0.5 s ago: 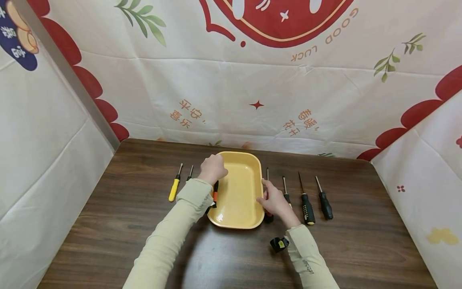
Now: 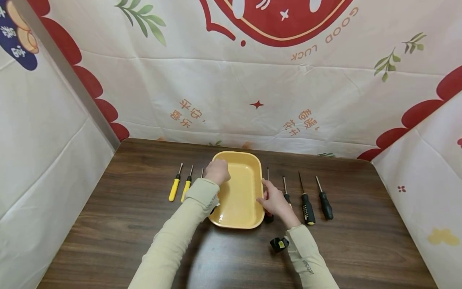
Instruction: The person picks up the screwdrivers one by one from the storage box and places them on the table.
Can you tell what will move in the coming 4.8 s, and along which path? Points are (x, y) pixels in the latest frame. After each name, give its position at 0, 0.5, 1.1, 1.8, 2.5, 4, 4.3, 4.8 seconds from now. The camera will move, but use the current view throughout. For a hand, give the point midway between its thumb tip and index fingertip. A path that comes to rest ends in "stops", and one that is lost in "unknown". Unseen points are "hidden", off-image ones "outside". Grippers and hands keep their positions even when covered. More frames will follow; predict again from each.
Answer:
orange and black screwdriver: hidden hidden hidden hidden (226, 195) (224, 190) (223, 188) (216, 185)
left hand: (233, 174) (233, 178) (234, 180) (233, 178) (235, 184) (234, 182) (232, 179) (225, 175)

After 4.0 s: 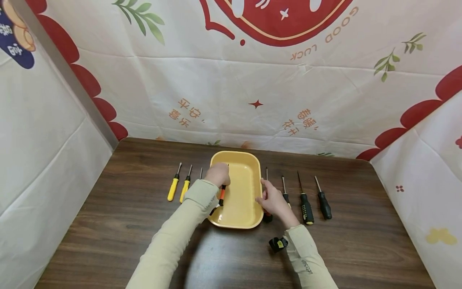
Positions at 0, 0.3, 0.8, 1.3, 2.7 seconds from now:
orange and black screwdriver: (223, 190) (222, 188) (215, 185) (200, 179) hidden
left hand: (233, 181) (231, 179) (224, 175) (208, 169) unknown

